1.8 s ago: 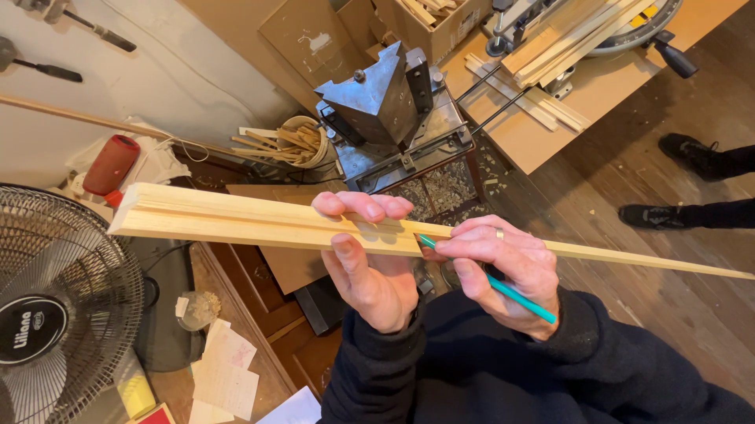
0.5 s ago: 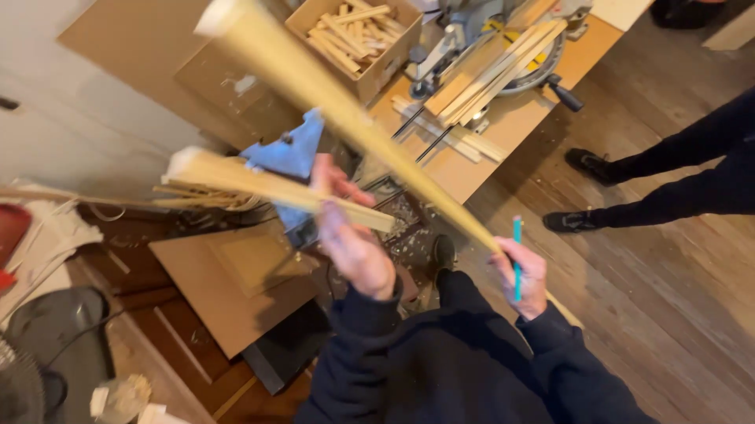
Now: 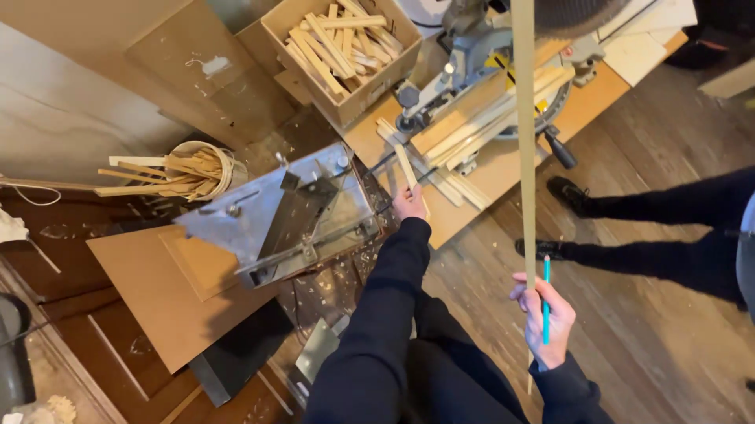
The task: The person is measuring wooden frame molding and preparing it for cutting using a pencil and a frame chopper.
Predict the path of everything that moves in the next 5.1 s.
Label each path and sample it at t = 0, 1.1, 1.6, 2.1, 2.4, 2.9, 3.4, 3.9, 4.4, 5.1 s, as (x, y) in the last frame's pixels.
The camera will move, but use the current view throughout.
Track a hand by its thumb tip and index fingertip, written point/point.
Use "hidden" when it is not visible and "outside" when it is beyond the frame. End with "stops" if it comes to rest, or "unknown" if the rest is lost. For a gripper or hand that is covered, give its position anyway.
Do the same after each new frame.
teal pencil: (546, 300) (361, 300) (357, 272) (386, 216) (389, 202) (384, 222) (374, 261) (371, 257) (336, 242) (338, 248)
long wooden molding strip: (527, 194) (157, 385) (310, 306) (352, 231) (347, 218) (348, 218) (360, 208) (356, 210) (337, 215) (341, 220)
short wooden molding piece: (409, 174) (370, 175) stops
left hand: (419, 185)/(413, 183) outside (144, 390)/(137, 383) (235, 301)/(236, 283) (237, 280)/(238, 268) (249, 276)/(247, 262) stops
right hand: (527, 289)/(520, 276) (328, 316)/(310, 298) (344, 295)/(332, 278) (376, 227)/(369, 219) (380, 215)/(377, 207) (369, 228)/(368, 214) (367, 240)/(363, 224) (368, 246)/(363, 235) (323, 248)/(320, 236) (327, 249)/(325, 237)

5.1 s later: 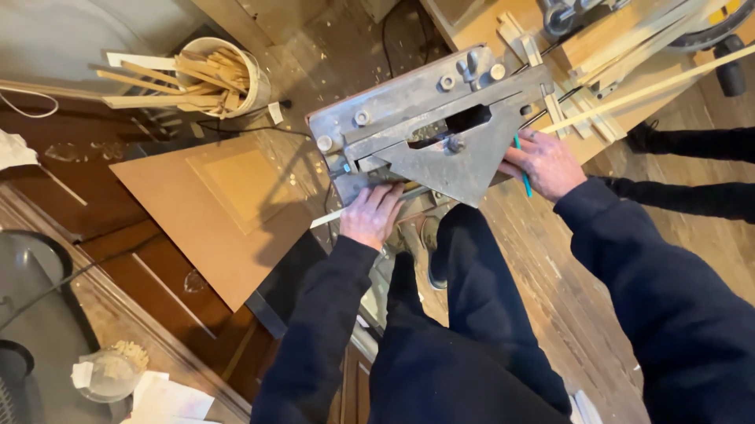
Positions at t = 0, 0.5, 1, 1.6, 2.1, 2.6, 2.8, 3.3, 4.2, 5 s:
teal pencil: (521, 164) (517, 154) (510, 154) (502, 148) (507, 140) (614, 179) outside outside (524, 132) (524, 141)
long wooden molding strip: (552, 128) (550, 126) (553, 123) (601, 94) (600, 103) (700, 99) outside outside hidden hidden
right hand: (501, 165)/(499, 150) (494, 167)/(496, 153) (491, 165)/(488, 150) (486, 164)/(483, 145) (485, 164)/(494, 148) (610, 157)/(616, 141) outside outside (515, 109)/(511, 115) (507, 120)/(508, 116)

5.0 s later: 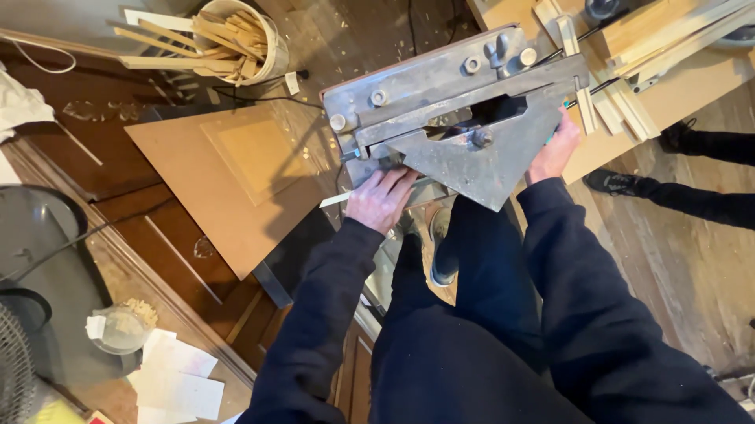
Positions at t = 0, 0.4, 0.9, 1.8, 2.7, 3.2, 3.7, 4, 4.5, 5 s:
right hand: (535, 113)/(536, 109) (549, 100)/(539, 108) (529, 114)/(532, 111) (543, 100)/(537, 106) (532, 117)/(539, 108) (552, 100)/(535, 106) (546, 105)/(540, 108) (535, 112)/(533, 111) (530, 115)/(533, 107) (526, 115)/(535, 114)

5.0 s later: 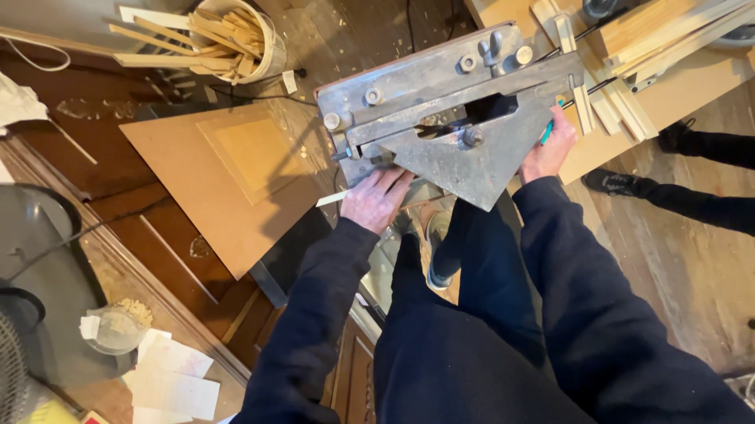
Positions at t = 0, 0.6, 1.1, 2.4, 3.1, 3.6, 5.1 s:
teal pencil: (547, 131) (547, 132) (549, 128) (540, 121) (558, 132) (586, 149) (652, 197)
short mitered wooden molding piece: (375, 186) (376, 187) (376, 187) (375, 182) (379, 273) (406, 312) (631, 105)
left hand: (399, 189)/(409, 170) (400, 189)/(409, 171) (403, 190)/(409, 175) (406, 196)/(403, 174) (400, 283)/(416, 277) (409, 321)/(401, 306) (655, 189)/(666, 62)
right hand: (526, 115)/(535, 114) (535, 110)/(535, 120) (545, 105)/(537, 117) (539, 97)/(530, 103) (553, 108)/(546, 112) (560, 141)/(573, 135) (553, 220)/(558, 166)

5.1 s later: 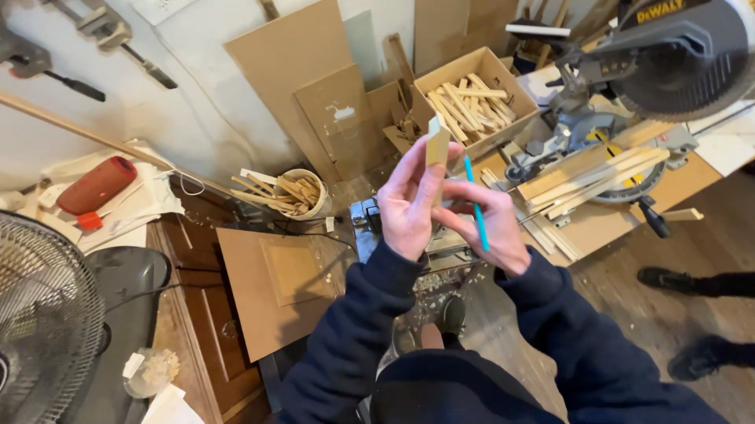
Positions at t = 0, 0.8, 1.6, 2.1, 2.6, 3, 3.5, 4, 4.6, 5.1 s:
teal pencil: (477, 204) (459, 195) (503, 233) (660, 283) (702, 296) (715, 294) (705, 226) outside (725, 310) (655, 388)
long wooden molding strip: (675, 216) (675, 216) (675, 216) (675, 216) (675, 216) (675, 216) (675, 216) outside (706, 293) (621, 356)
short wooden molding piece: (519, 218) (519, 218) (519, 218) (496, 158) hidden hidden hidden hidden hidden hidden
short mitered wooden molding piece: (436, 153) (429, 161) (446, 187) (625, 249) (653, 277) (666, 261) (646, 254) (717, 255) (675, 330) (633, 367)
left hand: (435, 169)/(432, 135) (427, 176)/(422, 148) (449, 188)/(460, 159) (521, 146)/(521, 143) (549, 125)/(521, 114) (680, 257)/(671, 242) (647, 245)/(648, 242) (697, 277)/(717, 240) (679, 379)/(713, 365) (629, 405)/(693, 413)
right hand: (434, 215)/(434, 190) (424, 203)/(424, 181) (459, 237)/(464, 214) (618, 280)/(617, 265) (656, 294)/(658, 276) (674, 292)/(680, 271) (685, 238)/(678, 214) outside (690, 305)/(671, 276) (614, 379)/(589, 354)

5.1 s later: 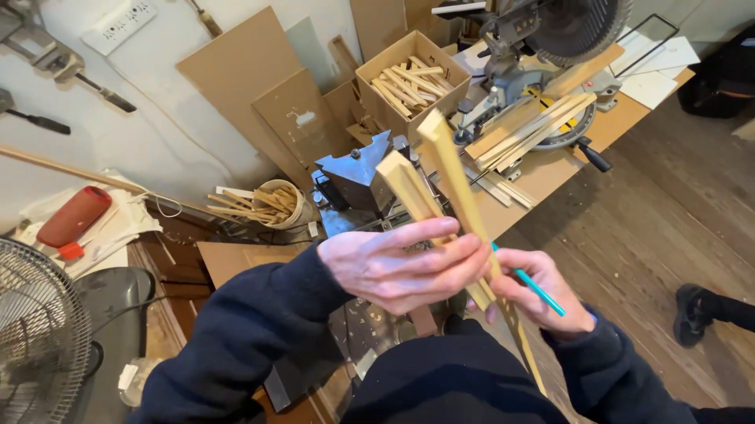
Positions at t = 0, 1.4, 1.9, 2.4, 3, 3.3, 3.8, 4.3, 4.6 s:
teal pencil: (527, 279) (497, 294) (492, 296) (491, 299) (492, 302) (490, 302) (487, 302) (479, 299) (480, 300)
long wooden molding strip: (486, 253) (461, 300) (448, 301) (448, 308) (449, 310) (447, 310) (441, 310) stops
short mitered wooden molding piece: (436, 230) (400, 262) (395, 261) (392, 269) (392, 272) (392, 274) (389, 275) stops
left hand: (445, 266)/(481, 253) (370, 243)/(370, 191) (357, 247)/(383, 204) (354, 255)/(387, 232) (356, 258)/(385, 233) (354, 261)/(376, 225) (350, 261)/(380, 235) (350, 260)/(372, 240) (352, 260)/(335, 207)
right hand: (492, 279)/(474, 265) (460, 299)/(451, 294) (456, 302)/(445, 301) (457, 306)/(445, 306) (457, 309)/(446, 310) (456, 310)/(444, 311) (452, 310)/(440, 312) stops

